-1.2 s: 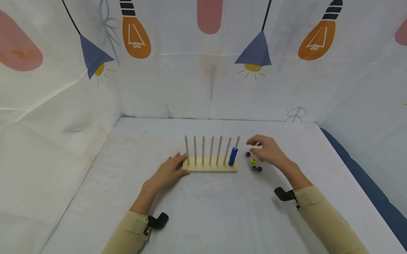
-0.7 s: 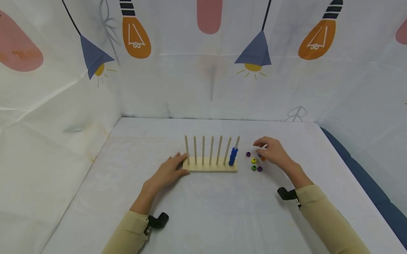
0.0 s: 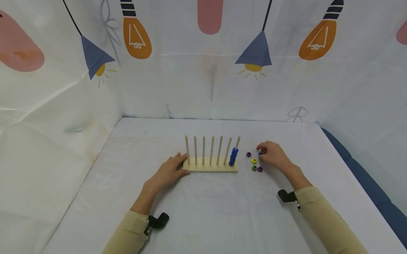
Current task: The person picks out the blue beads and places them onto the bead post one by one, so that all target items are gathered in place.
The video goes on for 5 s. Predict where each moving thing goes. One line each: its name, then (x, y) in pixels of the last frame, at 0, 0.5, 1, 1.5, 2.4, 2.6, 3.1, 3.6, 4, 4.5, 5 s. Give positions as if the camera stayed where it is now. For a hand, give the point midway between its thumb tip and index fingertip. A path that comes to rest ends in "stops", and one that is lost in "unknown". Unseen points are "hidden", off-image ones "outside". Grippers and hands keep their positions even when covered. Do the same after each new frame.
blue bead: (260, 154) (258, 154) (255, 152) (251, 149) (246, 141) (245, 141) (243, 138) (242, 136) (239, 136) (237, 139) (236, 143)
right hand: (262, 155) (260, 156) (258, 154) (251, 150) (247, 143) (245, 142) (244, 139) (243, 138) (240, 139) (239, 140) (238, 145)

